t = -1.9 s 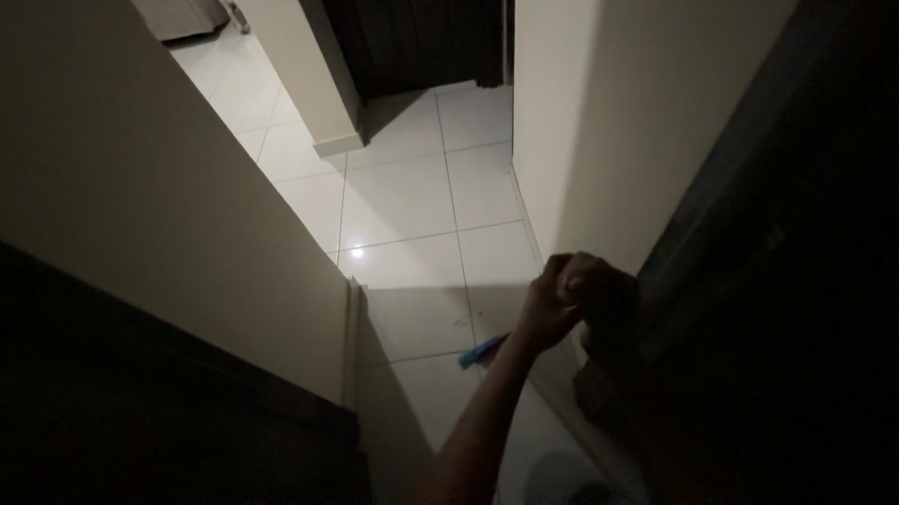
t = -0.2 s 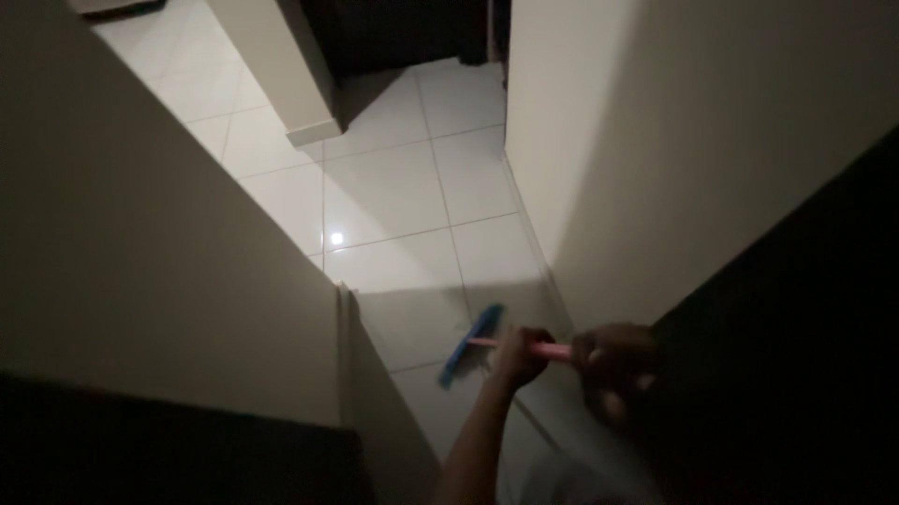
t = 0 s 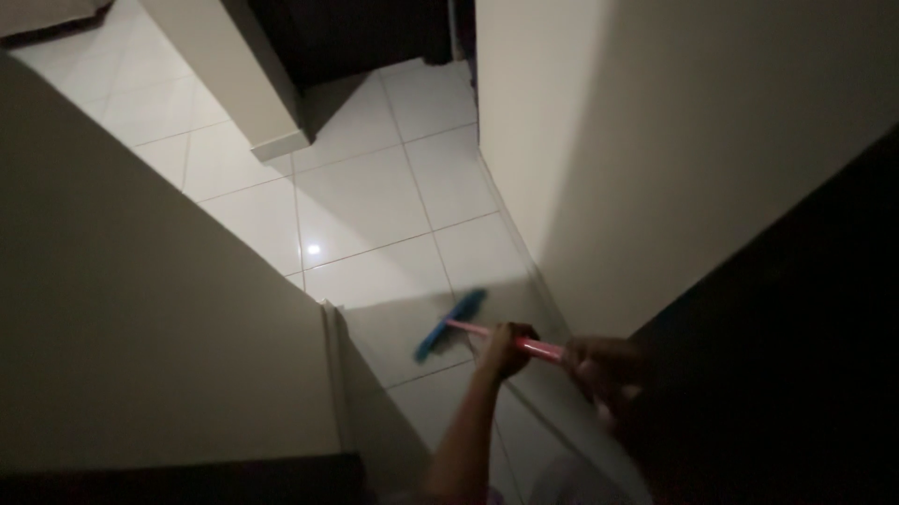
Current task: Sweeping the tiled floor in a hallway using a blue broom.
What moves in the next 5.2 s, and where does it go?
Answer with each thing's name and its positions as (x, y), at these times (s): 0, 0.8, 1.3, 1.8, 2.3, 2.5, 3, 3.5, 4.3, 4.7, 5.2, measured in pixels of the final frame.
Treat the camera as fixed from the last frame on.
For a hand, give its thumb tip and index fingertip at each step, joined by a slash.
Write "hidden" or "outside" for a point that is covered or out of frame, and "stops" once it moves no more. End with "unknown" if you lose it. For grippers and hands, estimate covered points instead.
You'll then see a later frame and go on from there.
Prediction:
blue broom with red handle: (503, 337) (570, 352) (552, 308) (524, 251) (486, 217) (473, 197) (446, 118) (435, 75) (425, 42) (422, 35) (421, 35)
left hand: (530, 345)/(537, 342) (608, 350)/(614, 340) (589, 318)/(595, 313) (553, 267)/(553, 264) (512, 226)/(510, 232) (506, 201)/(502, 205) (482, 36)/(480, 28) outside outside stops

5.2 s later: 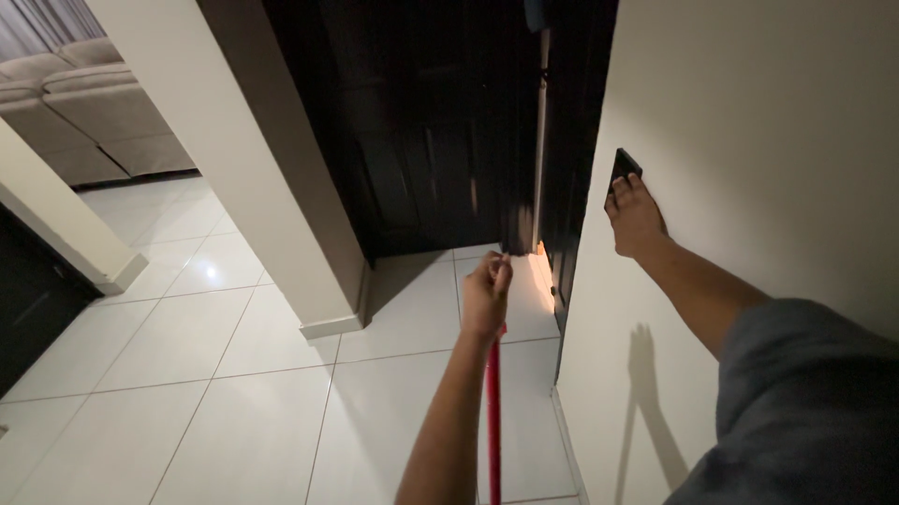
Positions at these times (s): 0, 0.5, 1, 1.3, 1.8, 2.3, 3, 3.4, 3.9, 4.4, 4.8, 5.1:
blue broom with red handle: (494, 410) (494, 404) (495, 411) (493, 432) outside outside outside outside hidden hidden hidden hidden
left hand: (508, 258)/(507, 272) (506, 257)/(506, 271) (508, 260)/(508, 273) (511, 270)/(503, 277) (505, 343)/(485, 348) outside outside outside outside unknown
right hand: (622, 230)/(611, 193) (613, 237)/(613, 194) (618, 262)/(622, 215) (586, 260)/(601, 223) (519, 307)/(535, 287) outside outside unknown

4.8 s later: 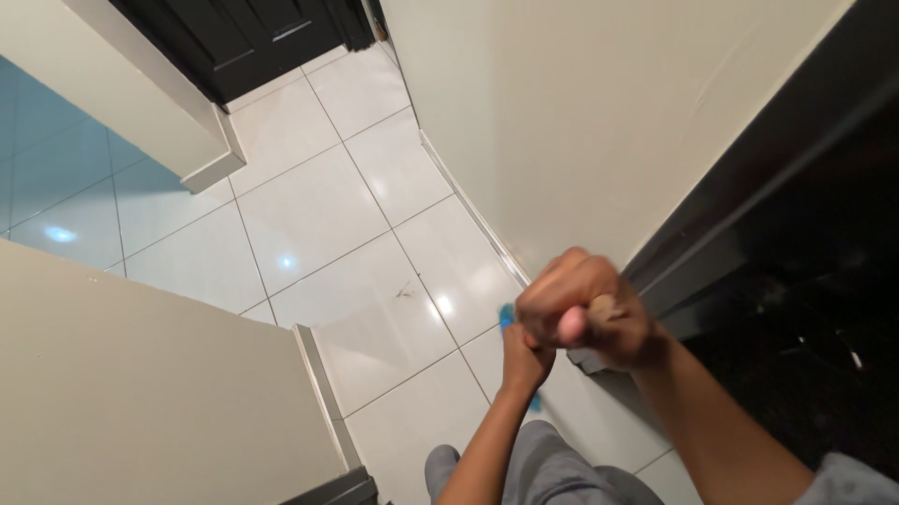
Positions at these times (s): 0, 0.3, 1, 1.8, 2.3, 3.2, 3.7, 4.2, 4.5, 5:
blue broom with red handle: (530, 341) (494, 348) (434, 370) (412, 422) (388, 461) (330, 501) (337, 486) outside outside (308, 453)
left hand: (554, 320)/(543, 321) (513, 345)/(519, 336) (485, 349)/(488, 340) (466, 400)/(478, 386) (456, 431)/(468, 412) (399, 455)/(407, 445) (414, 453)/(422, 439) (399, 496)/(410, 483) (382, 493)/(392, 484) (363, 440)/(369, 436)
right hand: (577, 334)/(586, 331) (539, 341)/(555, 353) (529, 430)/(559, 439) outside/(482, 503) outside outside outside outside outside outside

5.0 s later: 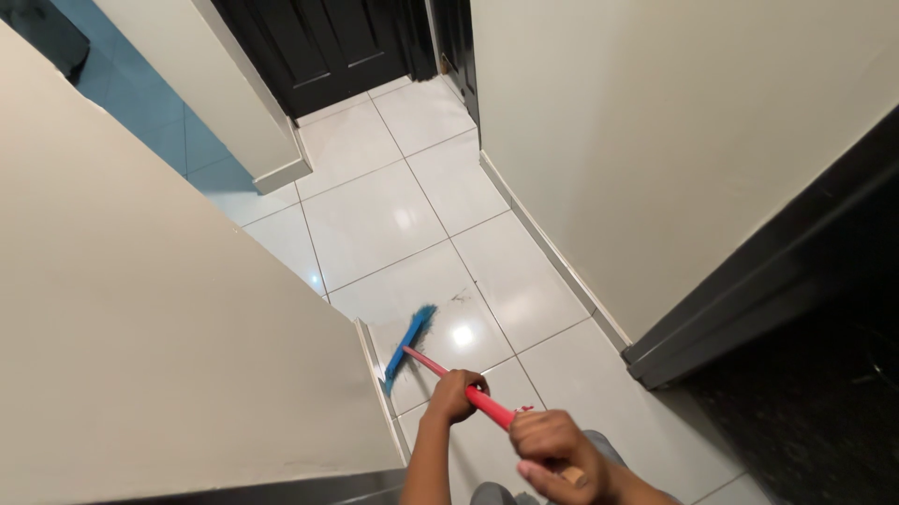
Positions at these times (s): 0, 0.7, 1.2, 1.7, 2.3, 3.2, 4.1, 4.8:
blue broom with red handle: (455, 383) (573, 319) (566, 291) (547, 274) (550, 297) (498, 301) (434, 309) (476, 274)
left hand: (477, 396)/(483, 393) (612, 335)/(610, 327) (587, 307)/(592, 304) (562, 299)/(563, 294) (575, 319)/(579, 314) (532, 328)/(540, 324) (458, 334)/(462, 332) (517, 295)/(522, 287)
right hand: (528, 475)/(554, 465) (770, 345)/(765, 369) (696, 238)/(698, 272) (695, 262)/(689, 284) (687, 246)/(694, 272) (635, 258)/(647, 297) (475, 332)/(493, 342) (623, 267)/(633, 299)

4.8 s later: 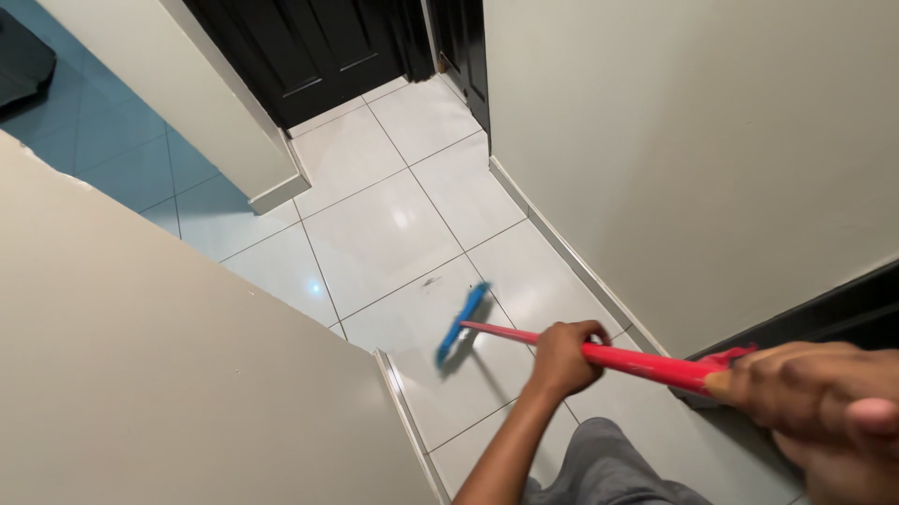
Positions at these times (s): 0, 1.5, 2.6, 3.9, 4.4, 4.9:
blue broom with red handle: (565, 348) (659, 251) (571, 264) (530, 274) (494, 277) (570, 267)
left hand: (598, 355)/(603, 346) (676, 278)/(678, 274) (595, 286)/(598, 279) (562, 295)/(564, 290) (522, 302)/(524, 299) (603, 300)/(615, 290)
right hand: (857, 408)/(841, 429) (890, 203)/(880, 245) (792, 228)/(782, 253) (733, 265)/(727, 291) (570, 269)/(585, 292) (842, 262)/(783, 298)

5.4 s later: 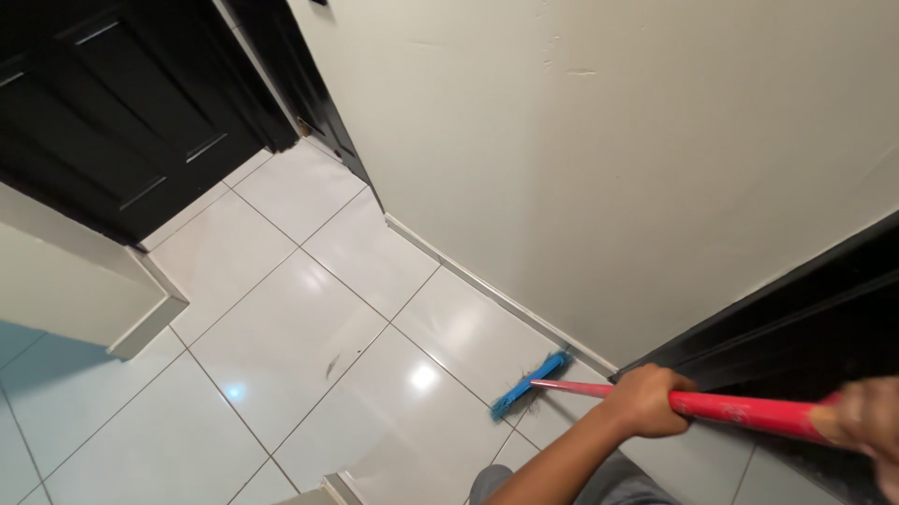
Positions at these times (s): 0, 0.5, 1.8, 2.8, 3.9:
blue broom with red handle: (643, 398) (592, 354) (555, 302) (418, 278) (398, 263)
left hand: (677, 416)/(691, 404) (606, 374)/(612, 367) (573, 321)/(581, 318) (452, 289)/(452, 286) (423, 277)/(422, 274)
right hand: outside (761, 370)/(766, 398) (698, 264)/(704, 293) (499, 236)/(518, 246) (475, 186)/(490, 191)

